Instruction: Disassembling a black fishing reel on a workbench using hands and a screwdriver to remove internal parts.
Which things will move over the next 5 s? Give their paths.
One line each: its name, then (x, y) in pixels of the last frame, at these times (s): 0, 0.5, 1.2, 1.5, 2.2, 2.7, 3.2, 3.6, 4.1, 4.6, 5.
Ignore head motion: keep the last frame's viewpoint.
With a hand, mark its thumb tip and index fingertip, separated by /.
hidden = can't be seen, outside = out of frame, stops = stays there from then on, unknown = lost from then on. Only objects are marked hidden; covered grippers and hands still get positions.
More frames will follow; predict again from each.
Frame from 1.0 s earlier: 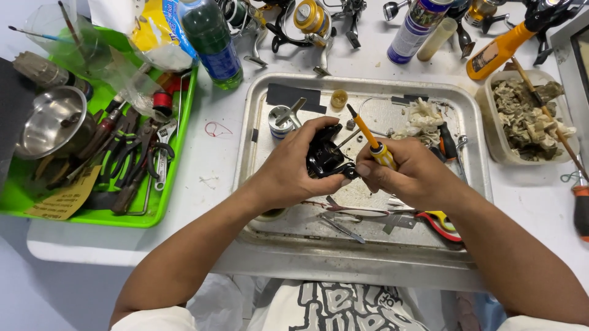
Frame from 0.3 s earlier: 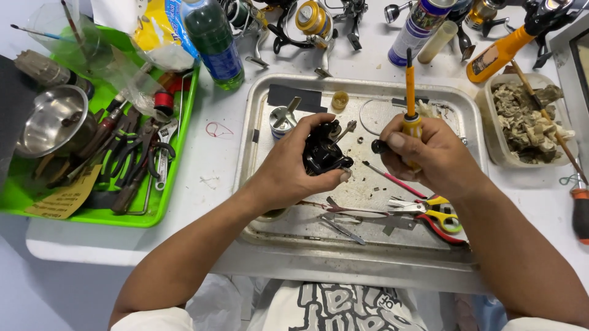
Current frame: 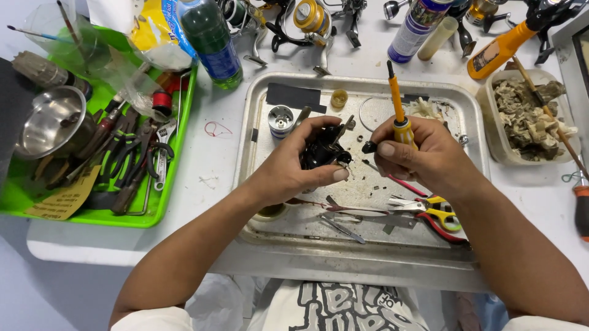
black fishing reel body: (322, 150) (289, 120) (313, 139) (314, 141) (317, 140) (315, 141) (312, 148) (315, 153) (326, 162) (329, 166) (285, 125)
yellow-orange screwdriver: (401, 120) (363, 133) (364, 150) (365, 154) (394, 128) (426, 100) (422, 115) (432, 110) (387, 153) (385, 149) (380, 139)
small black reel bail arm: (370, 147) (348, 152) hidden hidden hidden (318, 169) stops
crumpled stained white rag: (423, 109) (423, 109) (423, 109) (423, 109) (423, 109) (407, 142) (408, 136) (409, 137) (426, 116) stops
left hand: (342, 177)/(338, 121) (316, 138)/(298, 86) (342, 159)/(308, 96) (347, 162)/(316, 105) (328, 159)/(317, 105) (312, 160)/(321, 100) (296, 158)/(323, 100) (291, 159)/(325, 105) (303, 160)/(338, 115) (334, 186)/(344, 135) (264, 107)/(294, 105)
right hand: (380, 148)/(369, 144) (357, 152)/(353, 143) (345, 162)/(355, 143) (351, 158)/(359, 151) (373, 132)/(377, 136) (416, 119)/(415, 101) (426, 136)/(438, 138) (417, 137)/(430, 100) (363, 180)/(361, 138) (364, 165)/(357, 149) (385, 167)/(374, 133)

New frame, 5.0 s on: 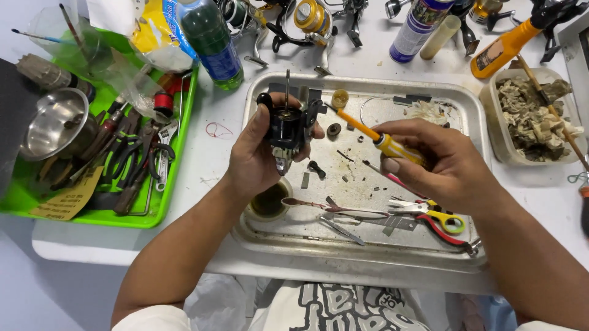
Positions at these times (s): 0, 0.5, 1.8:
yellow-orange screwdriver: (381, 140) (376, 148) (381, 157)
left hand: (265, 108)/(295, 106) (265, 108)/(289, 102) (310, 140)/(293, 111)
right hand: (387, 168)/(375, 134) (386, 174)/(372, 144) (382, 177)/(366, 141)

